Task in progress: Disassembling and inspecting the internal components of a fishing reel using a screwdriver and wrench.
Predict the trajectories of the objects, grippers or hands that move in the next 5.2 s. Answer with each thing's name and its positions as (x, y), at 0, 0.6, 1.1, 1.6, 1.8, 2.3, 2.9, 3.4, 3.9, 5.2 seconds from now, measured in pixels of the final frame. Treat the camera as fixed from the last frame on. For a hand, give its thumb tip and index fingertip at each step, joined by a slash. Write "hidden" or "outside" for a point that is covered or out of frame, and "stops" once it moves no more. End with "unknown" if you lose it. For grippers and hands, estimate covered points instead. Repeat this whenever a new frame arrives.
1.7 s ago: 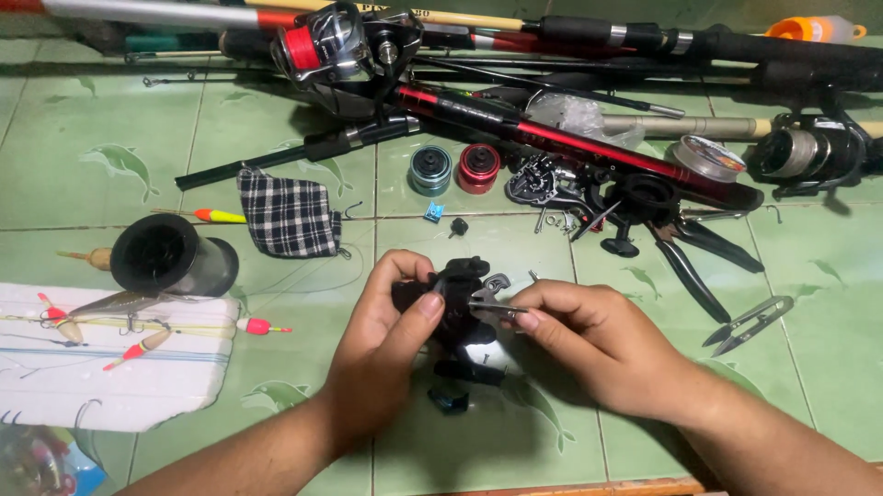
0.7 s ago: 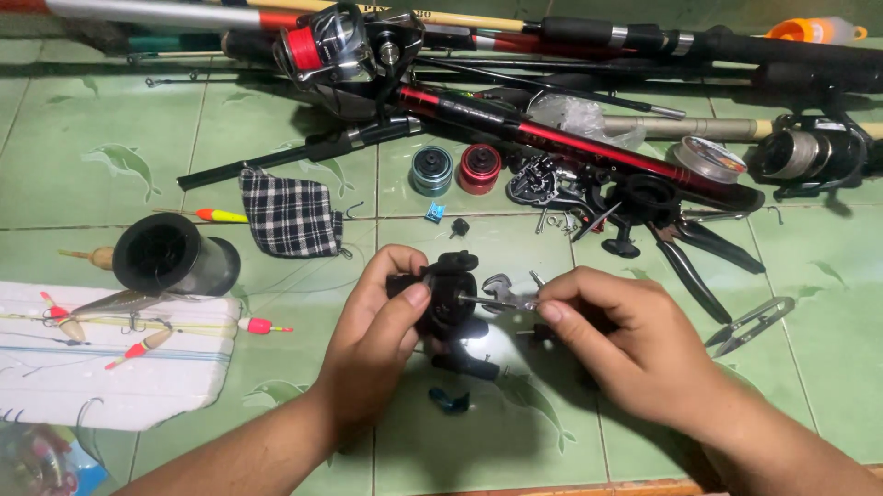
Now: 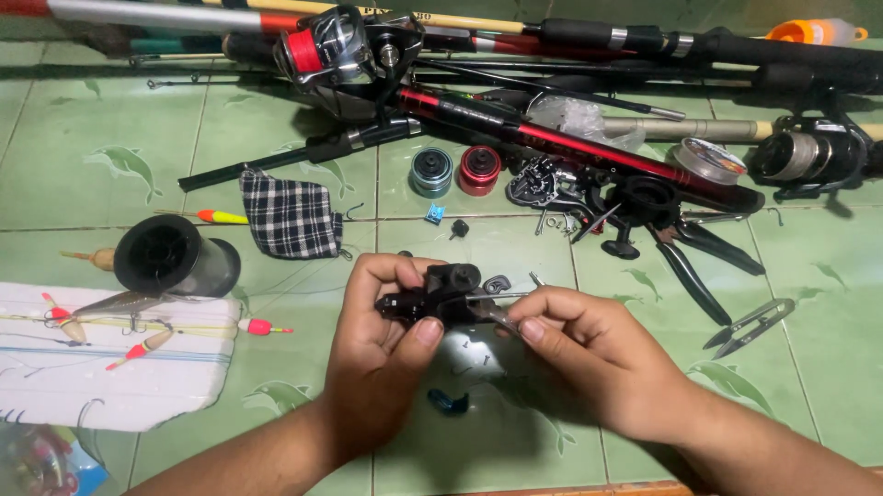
black spinning reel body: (441, 296) (451, 301) (457, 319) (456, 358) (451, 340) (445, 300) (441, 303) (448, 310) stops
silver wrench: (497, 316) (508, 316) (510, 324) (518, 342) (529, 326) (506, 308) (502, 317) (507, 320) stops
left hand: (433, 334)/(417, 284) (441, 333)/(429, 291) (426, 321)/(436, 295) (460, 312)/(465, 321) (439, 297)/(453, 301) (410, 306)/(448, 257) (424, 345)/(437, 264) (434, 340)/(451, 277) (439, 342)/(448, 277) (408, 314)/(455, 275)
right hand: (527, 329)/(501, 343) (537, 330)/(513, 333) (536, 341)/(525, 330) (548, 345)/(537, 323) (561, 325)/(560, 308) (538, 327)/(521, 326) (527, 332)/(508, 340) (538, 336)/(522, 329) (540, 340)/(528, 326) (541, 332)/(532, 340)

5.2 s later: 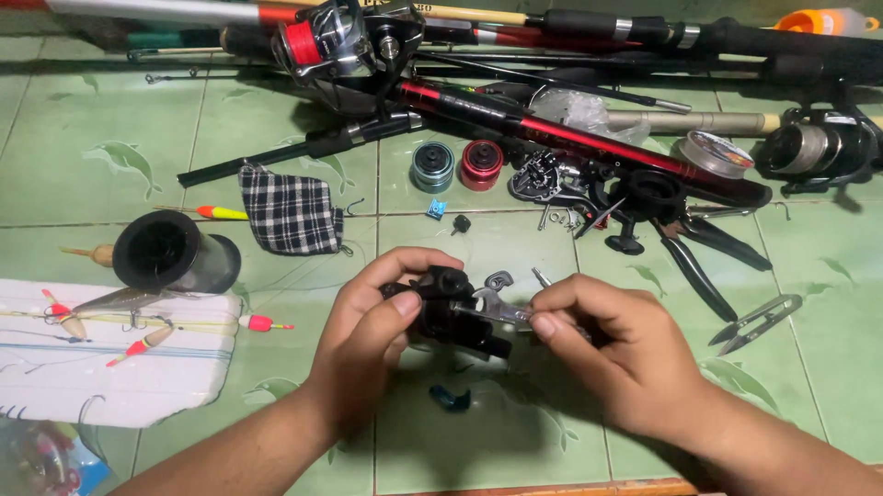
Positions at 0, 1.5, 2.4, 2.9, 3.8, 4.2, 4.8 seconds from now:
black spinning reel body: (444, 307) (443, 350) (450, 311) (450, 359) (449, 311) stops
silver wrench: (510, 313) (523, 339) (502, 314) (513, 350) (507, 313) (507, 319) (508, 323)
left hand: (409, 307)/(456, 268) (452, 300)/(471, 306) (423, 301)/(458, 271) (446, 295)/(479, 315) (425, 300)/(464, 272) (446, 312)/(466, 286) (460, 327)/(469, 291)
right hand: (543, 324)/(533, 332) (548, 355)/(546, 332) (531, 331)/(525, 331) (535, 365)/(530, 348) (533, 332)/(530, 324) stops

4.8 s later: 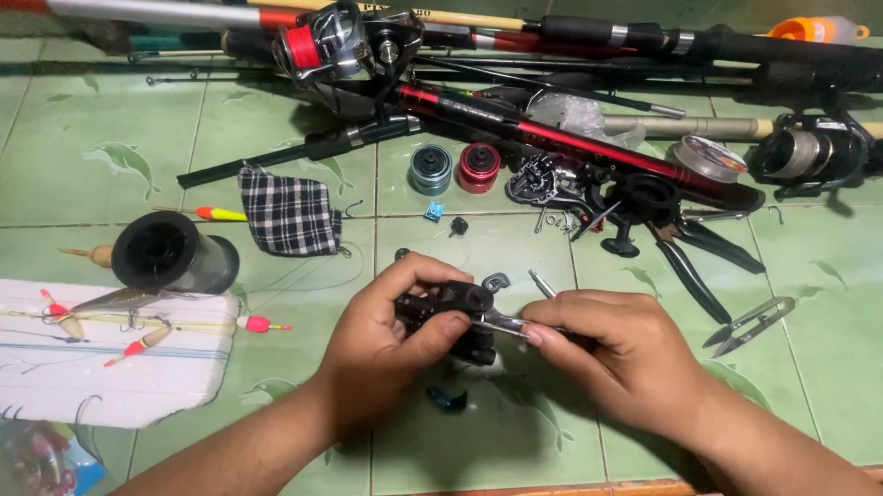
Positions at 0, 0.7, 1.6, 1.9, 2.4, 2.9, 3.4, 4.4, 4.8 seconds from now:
black spinning reel body: (453, 309) (459, 337) (403, 262) (379, 232) (377, 236) (366, 235) (380, 240) (391, 238) (391, 234)
silver wrench: (506, 324) (505, 335) (542, 239) (539, 252) (557, 267) stops
left hand: (458, 327)/(468, 291) (438, 313)/(468, 300) (368, 246)/(401, 220) (360, 235)/(374, 197) (340, 228)/(372, 197) (317, 218)/(363, 207) (332, 219)/(382, 214) (349, 228)/(386, 218) (356, 232)/(390, 209)
right hand: (536, 335)/(522, 331) (531, 350)/(522, 339) (575, 267)/(562, 236) (565, 282)/(560, 253) (509, 314)/(506, 292) (668, 180)/(656, 177) (855, 134)/(784, 143) (725, 148)/(701, 159) (697, 154)/(681, 168)

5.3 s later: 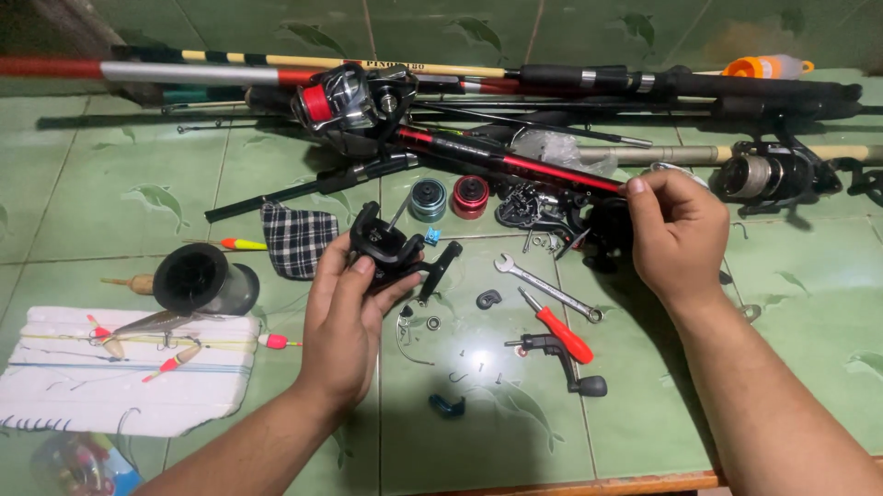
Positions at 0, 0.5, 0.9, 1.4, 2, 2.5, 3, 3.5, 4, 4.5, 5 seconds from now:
black spinning reel body: (386, 251) (388, 246) (386, 250) (411, 266) (445, 273) (445, 265) (451, 265) (438, 287) (437, 287) stops
left hand: (364, 264)/(374, 226) (367, 266)/(371, 223) (409, 281)/(369, 219) (401, 275)/(420, 252) (416, 294)/(424, 258) (413, 294)/(420, 268) (441, 329)/(388, 226) (360, 284)/(340, 220) (343, 271)/(314, 205) (358, 275)/(295, 196) (450, 320)/(348, 215)
right hand: (637, 187)/(631, 197) (633, 191)/(628, 199) (610, 202)/(605, 209) (560, 253)/(560, 216) (463, 366)/(481, 274) (494, 329)/(502, 276) (501, 320)/(497, 303) (487, 335)/(490, 317) stops

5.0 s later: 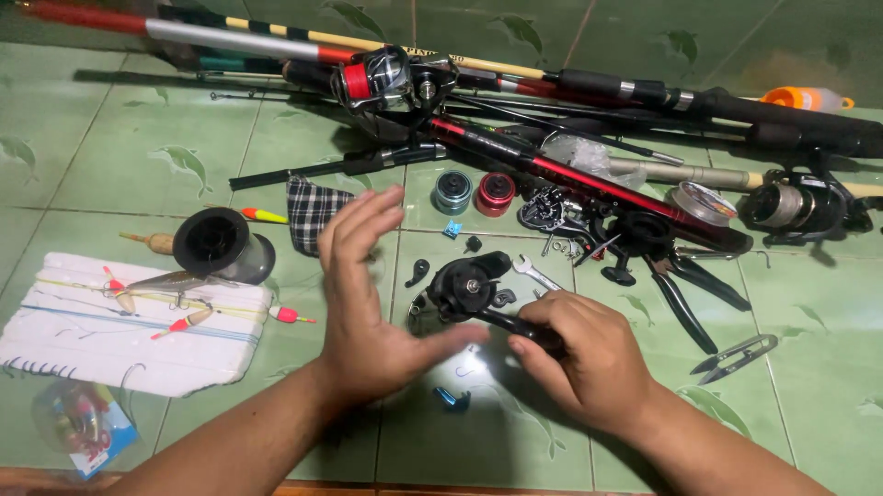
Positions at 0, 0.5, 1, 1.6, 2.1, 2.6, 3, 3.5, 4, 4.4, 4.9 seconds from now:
black spinning reel body: (465, 288) (478, 275) (479, 280) (473, 280) (422, 251) (368, 252) (373, 255) (376, 260) (376, 260) (393, 266) (394, 260)
black reel crank handle: (583, 370) (583, 370) (583, 370) (583, 370) (583, 370) (583, 370) (583, 370) (583, 370) (565, 354) (587, 352) hidden
left hand: (488, 326)/(399, 211) (465, 322)/(423, 219) (487, 347)/(450, 219) (435, 266)/(474, 283) (376, 240)/(420, 231) (345, 229)/(366, 272) (356, 237)/(390, 269) (357, 238)/(391, 271) (348, 238)/(384, 276) (367, 250)/(401, 270) (359, 248)/(400, 250)
right hand: (514, 344)/(522, 322) (521, 333)/(533, 314) (519, 340)/(529, 323) (523, 339)/(517, 328) (529, 339)/(516, 307) (683, 228)/(663, 236) (705, 218)/(685, 230) (564, 335)/(546, 306) (552, 367)/(548, 338) (574, 339)/(579, 310) (521, 327)/(505, 291)

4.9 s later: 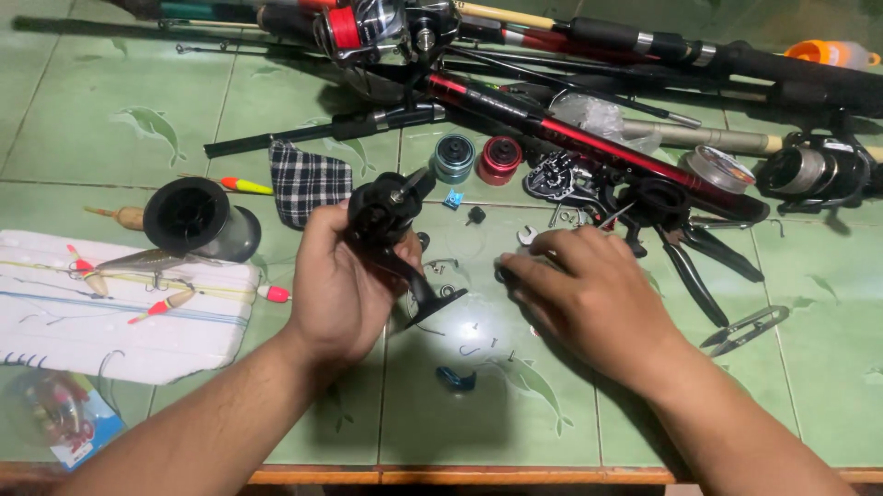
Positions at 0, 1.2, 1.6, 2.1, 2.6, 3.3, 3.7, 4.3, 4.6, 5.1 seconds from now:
black spinning reel body: (386, 223) (500, 253) (516, 251) (534, 255) (510, 255) stops
small black curved reel cover: (505, 273) (623, 223) (578, 243) (569, 246) (557, 248) hidden hidden (488, 291) stops
left hand: (348, 208)/(393, 210) (471, 287)/(482, 259) (483, 294)/(491, 262) (510, 283)/(495, 277) (413, 204)/(410, 185) (407, 245)/(415, 228) (398, 236)/(406, 209) (422, 249)/(432, 232) (431, 264)/(430, 252) (426, 244)/(422, 246)
right hand: (521, 293)/(505, 255) (615, 239)/(645, 222) (567, 259)/(599, 241) (567, 259)/(581, 237) (556, 261)/(565, 241) (506, 305)/(500, 280) (516, 299)/(511, 278) (507, 313)/(497, 286) (501, 312)/(499, 290) (496, 314)/(495, 284)

